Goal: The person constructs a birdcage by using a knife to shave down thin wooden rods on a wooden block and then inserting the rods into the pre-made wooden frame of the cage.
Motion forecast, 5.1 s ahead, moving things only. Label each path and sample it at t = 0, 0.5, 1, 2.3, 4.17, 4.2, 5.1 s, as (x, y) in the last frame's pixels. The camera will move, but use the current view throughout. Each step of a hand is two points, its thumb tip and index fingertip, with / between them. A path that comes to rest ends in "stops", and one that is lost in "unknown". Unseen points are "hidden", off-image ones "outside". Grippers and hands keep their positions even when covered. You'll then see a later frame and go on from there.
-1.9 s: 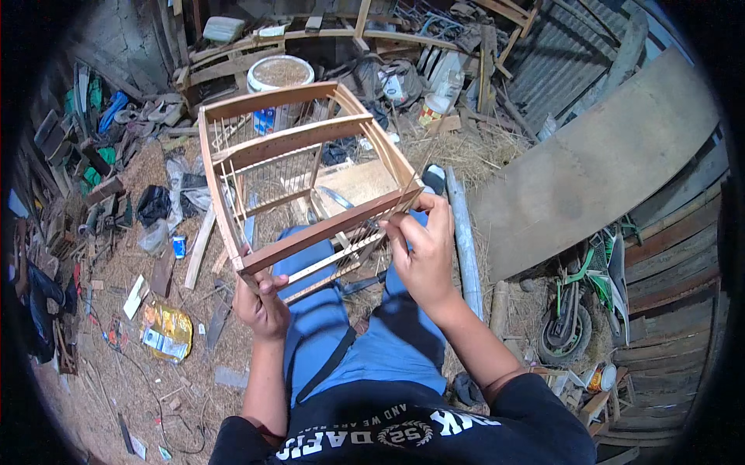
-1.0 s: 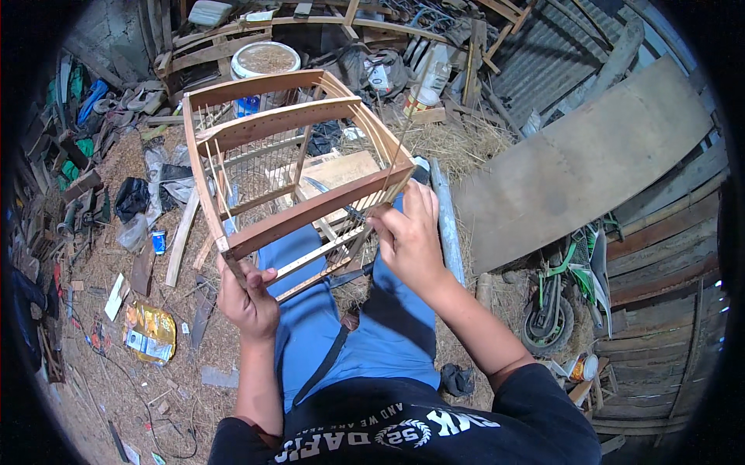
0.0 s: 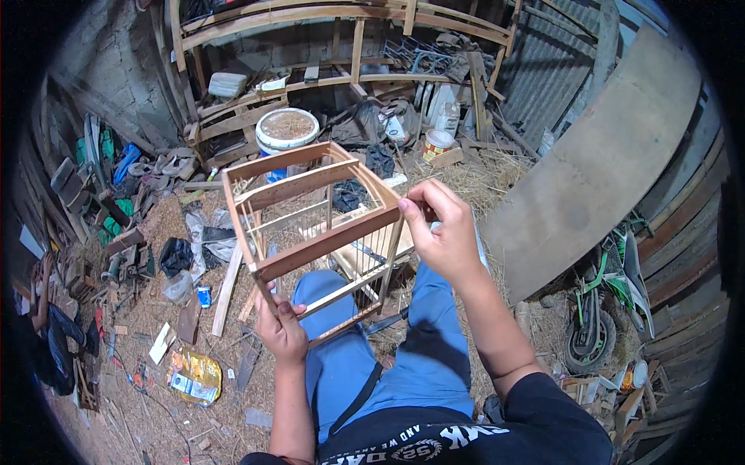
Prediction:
wooden birdcage frame: (314, 238) (314, 241) (265, 249) (236, 269) (225, 289) stops
thin wooden rod: (410, 203) (417, 190) (438, 194) (328, 246) (305, 318) (306, 319) (327, 334)
knife with black handle: (370, 252) (370, 252) (370, 252) (370, 252) (368, 238) (370, 234) (356, 249)
left hand: (282, 299)/(288, 298) (280, 297)/(288, 299) (213, 289)/(230, 282) (265, 294)/(265, 292) (282, 272)/(295, 277) (284, 273)/(296, 277) (323, 300)/(322, 294)
right hand: (406, 203)/(412, 203) (424, 168)/(420, 184) (439, 191)/(430, 208) (329, 224)/(325, 229) (380, 251)/(383, 247) (381, 250)/(384, 245) (390, 277)/(393, 262)

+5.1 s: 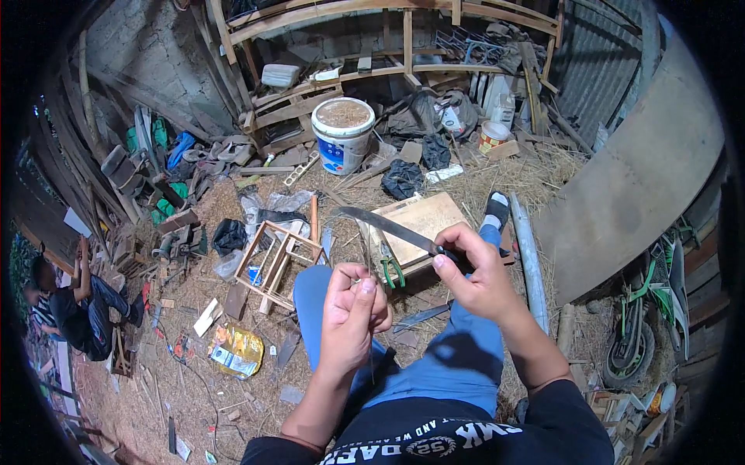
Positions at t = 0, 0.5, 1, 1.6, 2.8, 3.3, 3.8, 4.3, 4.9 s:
thin wooden rod: (368, 312) (381, 317) (381, 329) (377, 333) (387, 330) (390, 330) (390, 319) (388, 325) (386, 319)
knife with black handle: (407, 235) (426, 235) (386, 290) (383, 299) (389, 274) (389, 285) (392, 270) (380, 288) (390, 275)
left hand: (368, 278)/(368, 273) (384, 286)/(382, 284) (387, 299)/(384, 283) (384, 307)/(387, 299) (391, 297)/(400, 295) (397, 296)/(406, 295) (394, 293)/(398, 290) stops
right hand: (435, 261)/(439, 247) (442, 256)/(441, 251) (428, 299)/(437, 281) (426, 303)/(441, 285) (429, 285)/(445, 271) (429, 291)/(444, 276) (430, 280)/(442, 268) (421, 294)/(434, 281) (422, 287)/(436, 274)

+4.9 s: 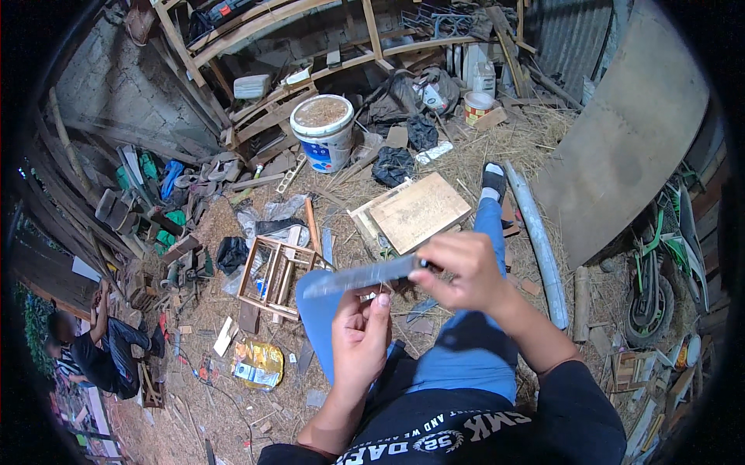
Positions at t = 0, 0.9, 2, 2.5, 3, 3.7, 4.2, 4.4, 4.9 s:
thin wooden rod: (378, 320) (393, 306) (394, 331) (390, 319) (385, 311) (385, 312) (386, 320) (384, 321) (378, 309)
knife with black handle: (375, 274) (414, 203) (386, 300) (392, 268) (400, 249) (387, 270) (375, 298) (373, 297) (380, 253)
left hand: (383, 296)/(384, 290) (398, 302)/(396, 302) (396, 301)/(404, 299) (389, 295)/(401, 299) (381, 290)/(394, 297) (385, 293)/(394, 299) (384, 293)/(393, 299) (383, 296)/(392, 301) (375, 287)/(386, 297)
right hand: (409, 283)/(423, 267) (411, 261)/(407, 263) (422, 303)/(438, 281) (420, 287)/(442, 273) (427, 260)/(442, 254) (414, 288)/(437, 278) (411, 289)/(432, 276) (407, 297)/(429, 283) (409, 264)/(430, 259)

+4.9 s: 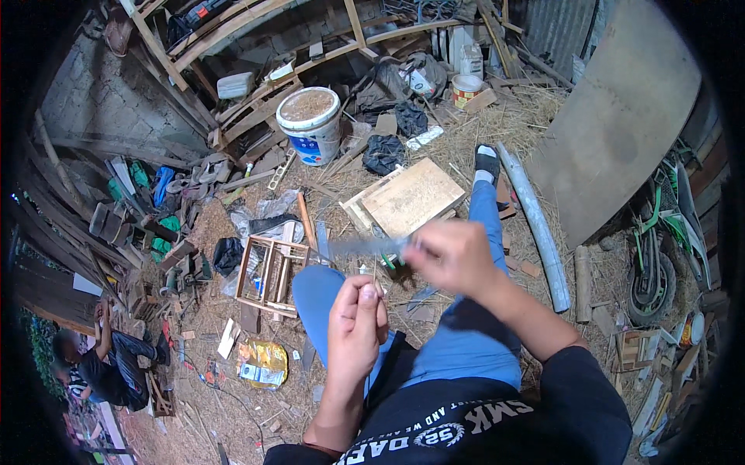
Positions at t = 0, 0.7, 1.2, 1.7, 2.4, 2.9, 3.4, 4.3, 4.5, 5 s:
thin wooden rod: (374, 305) (376, 315) (379, 317) (376, 305) (394, 286) (396, 228) (396, 240) stops
knife with black handle: (372, 246) (367, 286) (370, 290) (384, 225) (391, 193) (442, 178) (426, 216) (421, 223) (422, 221) (417, 226)
left hand: (368, 282)/(381, 292) (373, 289)/(381, 294) (373, 290)/(386, 297) (371, 286)/(382, 296) (391, 276)/(402, 287) (405, 229)/(403, 231) (393, 239)/(392, 240) stops
right hand: (403, 256)/(424, 249) (400, 289)/(423, 273) (403, 287)/(426, 273) (409, 237)/(432, 238) (401, 242)/(398, 243) (439, 196)/(441, 201) (434, 225)/(438, 232) (427, 231)/(437, 242) stops

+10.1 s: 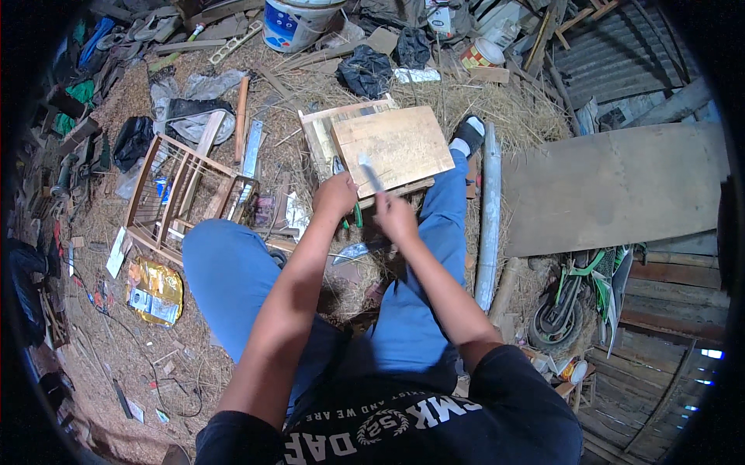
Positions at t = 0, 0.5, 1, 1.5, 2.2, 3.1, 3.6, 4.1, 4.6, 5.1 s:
right hand: (379, 193)/(382, 206) (387, 189)/(390, 201) (379, 198)/(388, 207) (375, 196)/(388, 207) (383, 195)/(395, 205) (394, 189)/(403, 203) (399, 189)/(408, 204) (390, 199)/(401, 211) (393, 200)/(404, 211) (386, 204)/(397, 215)

